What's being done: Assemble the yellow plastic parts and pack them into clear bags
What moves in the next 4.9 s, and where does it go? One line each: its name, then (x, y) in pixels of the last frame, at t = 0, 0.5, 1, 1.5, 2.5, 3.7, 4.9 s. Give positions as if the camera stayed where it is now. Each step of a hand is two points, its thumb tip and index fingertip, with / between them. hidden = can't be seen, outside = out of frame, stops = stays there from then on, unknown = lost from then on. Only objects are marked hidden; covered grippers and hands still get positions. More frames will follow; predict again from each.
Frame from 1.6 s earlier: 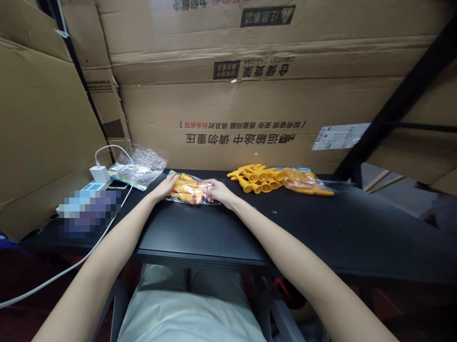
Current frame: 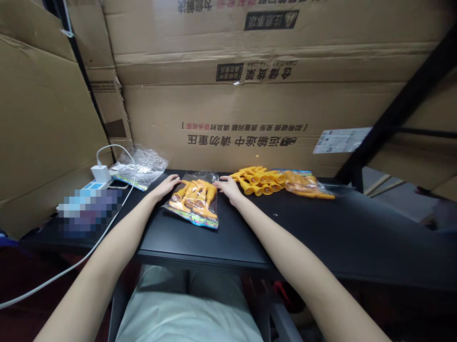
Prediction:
clear bag filled with yellow parts: (193, 199) (188, 202) (188, 206) (189, 207) (190, 209) (189, 207) (195, 218)
left hand: (180, 177)/(180, 175) (181, 177)/(179, 175) (180, 183)/(177, 182) (178, 180)/(173, 181) (173, 185)/(173, 183) (170, 186)/(173, 189) (185, 181)/(188, 188)
right hand: (215, 182)/(219, 178) (210, 187)/(212, 180) (207, 184)/(209, 184) (209, 184)/(212, 184) (210, 188)/(212, 186) (213, 188)/(212, 191) (201, 195)/(199, 196)

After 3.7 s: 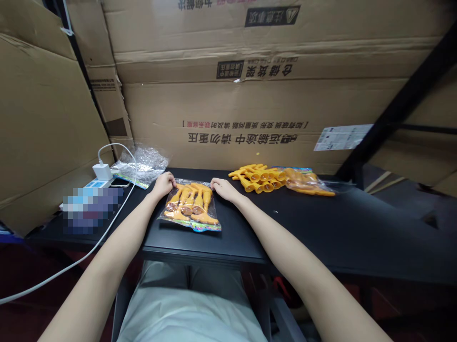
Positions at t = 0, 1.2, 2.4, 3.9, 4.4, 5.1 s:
clear bag filled with yellow parts: (191, 204) (196, 215) (339, 172) hidden (316, 174) (316, 173)
clear bag filled with yellow parts: (307, 182) (307, 182) (307, 182) (307, 182) (329, 183) (334, 183)
left hand: (171, 184)/(175, 187) (186, 179)/(189, 186) (174, 178)/(179, 179) stops
right hand: (214, 185)/(213, 189) (202, 193)/(200, 194) (361, 194)/(360, 190) unknown

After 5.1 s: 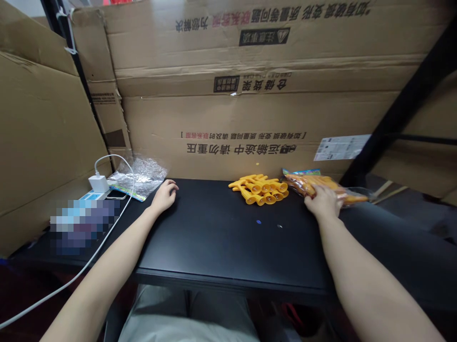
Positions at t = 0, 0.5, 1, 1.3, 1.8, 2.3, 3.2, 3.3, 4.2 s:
clear bag with blue header: (139, 178) (139, 178) (139, 178) (140, 177) (171, 181) (182, 189) (174, 187) (174, 187) (168, 189)
yellow plastic horn-shaped part: hidden hidden hidden hidden (239, 185) (225, 191) (222, 191) (222, 191) (226, 181)
left hand: (174, 190)/(179, 191) (174, 191)/(179, 192) (170, 193)/(171, 189) (164, 193)/(157, 189) (177, 195)/(177, 191) (179, 196)/(174, 190) (175, 194)/(164, 190) (175, 193)/(164, 189) (190, 197)/(185, 190)
right hand: (307, 194)/(308, 186) (312, 197)/(314, 185) (305, 188)/(317, 175) (281, 180)/(283, 168) (239, 194)/(237, 194) (232, 199)/(224, 198) (228, 194)/(223, 193) (228, 194)/(222, 193) (232, 189)/(232, 185)

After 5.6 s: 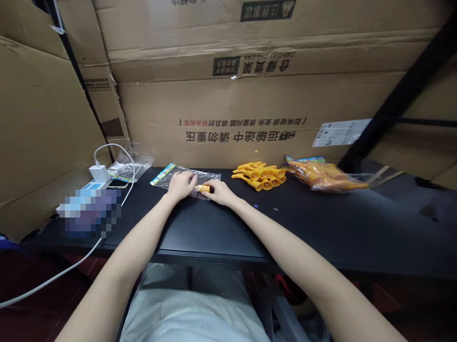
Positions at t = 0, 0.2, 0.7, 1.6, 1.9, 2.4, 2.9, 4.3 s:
clear bag with blue header: (186, 181) (191, 182) (207, 187) (205, 187) (200, 186) (181, 180) (182, 181) (194, 188)
yellow plastic horn-shaped part: (201, 188) (194, 188) (199, 184) (189, 190) (191, 191) (176, 185) (177, 186) (191, 193)
yellow plastic horn-shaped part: hidden hidden hidden hidden hidden (241, 174) (236, 176) (208, 183)
left hand: (193, 177)/(193, 180) (165, 177)/(164, 174) (176, 183)/(183, 179) (174, 175)/(179, 170) (184, 182)/(191, 180) (167, 178)/(171, 171) (173, 178)/(174, 178) (188, 183)/(190, 180)
right hand: (202, 192)/(201, 188) (202, 192)/(201, 188) (207, 190)/(205, 187) (201, 195)/(195, 188) (202, 192)/(196, 186) (245, 176)/(244, 174) (241, 182)/(240, 179) (212, 187)/(208, 183)

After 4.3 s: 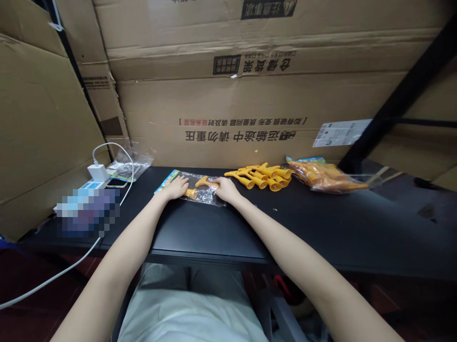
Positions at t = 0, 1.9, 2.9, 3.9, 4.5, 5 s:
clear bag with blue header: (193, 188) (201, 188) (179, 180) (181, 182) (194, 189) (193, 189)
yellow plastic horn-shaped part: (190, 193) (185, 192) (175, 187) (177, 187) (189, 193) (190, 193)
yellow plastic horn-shaped part: (208, 182) (192, 180) (178, 176) (181, 176) (193, 180) (192, 180)
yellow plastic horn-shaped part: (238, 176) (238, 176) (235, 175) (217, 178) (212, 182) (213, 183)
left hand: (187, 183)/(189, 179) (175, 168)/(184, 175) (171, 177)/(173, 174) (175, 178)/(175, 174) (188, 183)/(189, 179) (187, 183)/(186, 177)
right hand: (211, 187)/(207, 183) (195, 196)/(195, 194) (237, 179)/(238, 179) (222, 183)/(213, 176) (219, 186)/(213, 184) (221, 186)/(221, 188)

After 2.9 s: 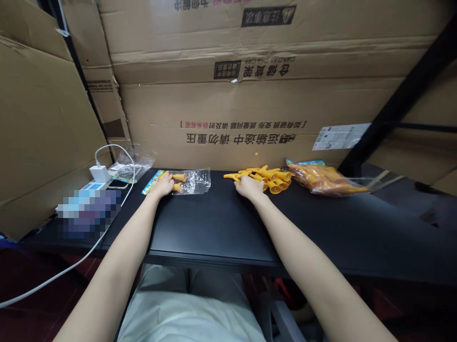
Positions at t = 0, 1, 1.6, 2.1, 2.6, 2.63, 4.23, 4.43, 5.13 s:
clear bag with blue header: (179, 181) (182, 183) (194, 191) (194, 191) (194, 190) (194, 190) (198, 187) (196, 187) (200, 188)
yellow plastic horn-shaped part: (176, 188) (178, 188) (190, 194) (190, 194) (190, 195) (190, 195) (187, 192) (185, 192) (189, 193)
yellow plastic horn-shaped part: (179, 178) (181, 178) (193, 182) (192, 182) (192, 185) (192, 185) (189, 177) stops
yellow plastic horn-shaped part: (235, 177) (217, 179) (212, 184) (214, 185) (212, 184) (212, 184) (200, 182) (191, 181) (195, 183)
left hand: (172, 179)/(173, 176) (176, 180)/(176, 175) (188, 185)/(190, 181) (188, 185)/(187, 179) (189, 187)/(189, 184) (189, 187)/(189, 184) unknown
right hand: (237, 181)/(239, 181) (222, 185)/(213, 178) (220, 188)/(213, 186) (222, 188)/(222, 190) (220, 187)/(220, 188) (220, 187)/(220, 188) (212, 189)/(205, 183) (209, 188)/(206, 186) (203, 191)/(201, 184)

